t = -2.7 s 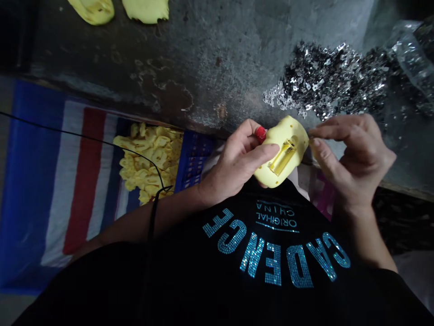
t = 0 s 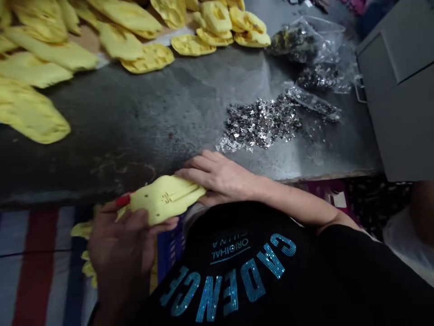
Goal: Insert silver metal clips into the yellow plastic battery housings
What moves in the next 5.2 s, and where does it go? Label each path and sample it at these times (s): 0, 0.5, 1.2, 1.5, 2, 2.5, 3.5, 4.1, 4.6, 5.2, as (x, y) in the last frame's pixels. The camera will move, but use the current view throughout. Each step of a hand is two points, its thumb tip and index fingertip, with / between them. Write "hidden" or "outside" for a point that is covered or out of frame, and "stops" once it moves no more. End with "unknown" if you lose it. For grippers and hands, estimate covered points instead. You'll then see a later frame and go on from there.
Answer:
yellow plastic battery housing: (165, 198) (224, 179) (229, 179) (233, 178) (235, 178) (237, 179) (246, 177) (242, 182) (243, 180) (246, 181)
small silver metal clip: hidden hidden (285, 154) (286, 153) (287, 152) (300, 158) (265, 167) (255, 164) (255, 165) (260, 165)
left hand: (155, 206)/(135, 192) (226, 177)/(215, 171) (228, 173)/(217, 177) (231, 174)/(218, 173) (235, 173)/(222, 172) (238, 173)/(230, 179) (240, 177)/(231, 186) (231, 183)/(221, 192) stops
right hand: (194, 199)/(174, 176) (294, 140)/(291, 135) (288, 156)/(283, 154) (290, 152)/(288, 154) (289, 154)/(289, 155) (305, 158)/(301, 153) (270, 174)/(265, 174) (262, 167)/(255, 169) (263, 167)/(255, 169) (266, 167)/(261, 170)

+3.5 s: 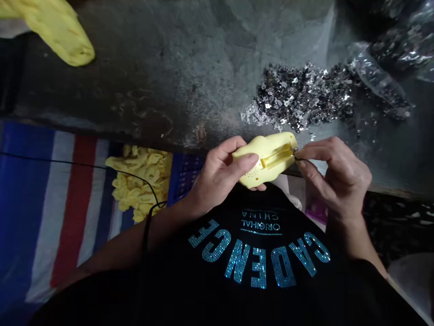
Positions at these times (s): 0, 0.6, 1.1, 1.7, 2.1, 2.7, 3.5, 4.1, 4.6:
yellow plastic battery housing: (266, 158) (254, 163) (255, 162) (257, 164) (258, 165) (259, 166) (257, 165) (265, 170) (283, 179)
small silver metal clip: (295, 153) (285, 145) (284, 147) (290, 148) (289, 150) (288, 150) hidden hidden hidden
left hand: (262, 155)/(249, 162) (251, 159)/(236, 166) (253, 154)/(237, 161) (254, 158)/(238, 163) (257, 161)/(240, 167) (259, 164)/(242, 170) (255, 159)/(238, 165) (270, 189)/(251, 188) (261, 249)/(294, 156)
right hand: (298, 163)/(293, 160) (291, 152)/(283, 152) (293, 152)/(283, 151) (296, 153)/(291, 154) (294, 155)/(288, 156) (294, 155)/(288, 157) (295, 164)/(283, 155) (279, 171)/(282, 145) (292, 169)/(301, 151)

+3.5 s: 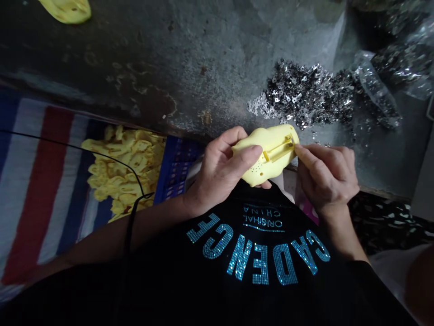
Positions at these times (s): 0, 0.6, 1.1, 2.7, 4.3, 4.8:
yellow plastic battery housing: (267, 154) (273, 160) (289, 171) (248, 151) hidden (259, 157)
left hand: (267, 147)/(246, 154) (279, 177)/(258, 177) (265, 236)/(301, 150) (231, 188)/(223, 127) unknown
right hand: (298, 158)/(292, 147) (287, 162)/(290, 138) (296, 162)/(308, 145) (277, 159)/(279, 139) (283, 154)/(288, 160) (276, 157)/(284, 165)

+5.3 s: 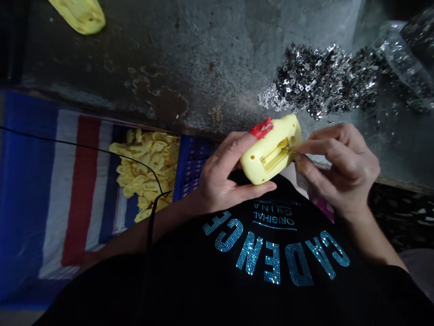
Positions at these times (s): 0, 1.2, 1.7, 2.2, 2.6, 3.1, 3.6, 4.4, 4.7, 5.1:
yellow plastic battery housing: (272, 149) (283, 144) (254, 134) (265, 144) (275, 154) (276, 157) (273, 152) (271, 153) (278, 156) (291, 152)
small silver metal clip: hidden hidden (310, 136) (302, 140) (292, 146) (289, 150) (292, 143) hidden hidden hidden
left hand: (270, 185)/(265, 133) (277, 177)/(291, 133) (258, 163)/(243, 114) unknown
right hand: (296, 156)/(293, 155) (306, 147)/(315, 157) (328, 143)/(325, 143) (308, 138)/(306, 143) (289, 151)/(298, 142) (288, 158)/(300, 136) (290, 148)/(307, 137) (297, 157)/(283, 149) (290, 152)/(294, 118) (296, 150)/(310, 116)

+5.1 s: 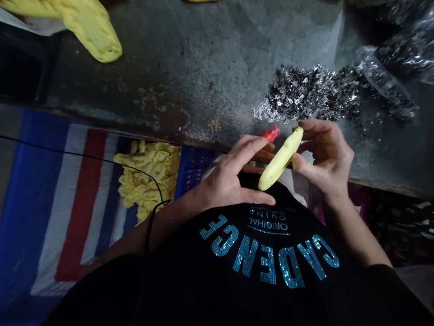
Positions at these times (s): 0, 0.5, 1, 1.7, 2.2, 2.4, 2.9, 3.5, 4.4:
yellow plastic battery housing: (281, 158) (282, 170) (255, 154) (240, 147) (238, 149) (240, 150) (256, 158) (257, 158) (269, 145)
small silver metal clip: hidden hidden hidden hidden (278, 138) (280, 142) (271, 154) (270, 156) hidden
left hand: (273, 210)/(282, 138) (273, 217)/(286, 177) (252, 172)/(255, 130) (236, 150)/(235, 121) (235, 150)/(233, 123) (237, 149)/(236, 123) (246, 150)/(255, 126) (248, 150)/(257, 127) (266, 163)/(277, 134)
right hand: (285, 157)/(297, 127) (289, 167)/(301, 138) (288, 133)/(288, 124) (279, 126)/(284, 123) (282, 141)/(277, 138) (281, 142)/(281, 136) (275, 157)/(273, 155) (274, 158)/(269, 157) (270, 159)/(275, 130)

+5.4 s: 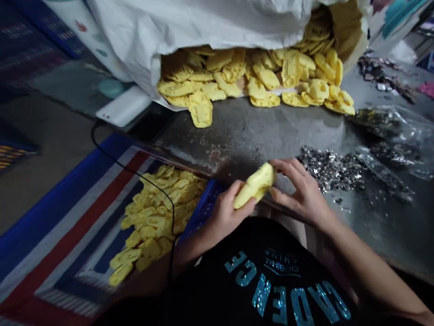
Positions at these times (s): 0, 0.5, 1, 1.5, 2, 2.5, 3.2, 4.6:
yellow plastic battery housing: (256, 88) (255, 90) (255, 90) (273, 101) (308, 208) (326, 213) (333, 211) (333, 215)
small silver metal clip: hidden hidden hidden hidden hidden (344, 206) (334, 217) (326, 214)
right hand: (273, 183)/(270, 160) (253, 99)/(257, 94) (250, 101)/(256, 87) (284, 90)/(283, 97) (333, 219)/(332, 211) (346, 209)/(346, 206) (334, 224)/(333, 221) (329, 223)/(324, 215)

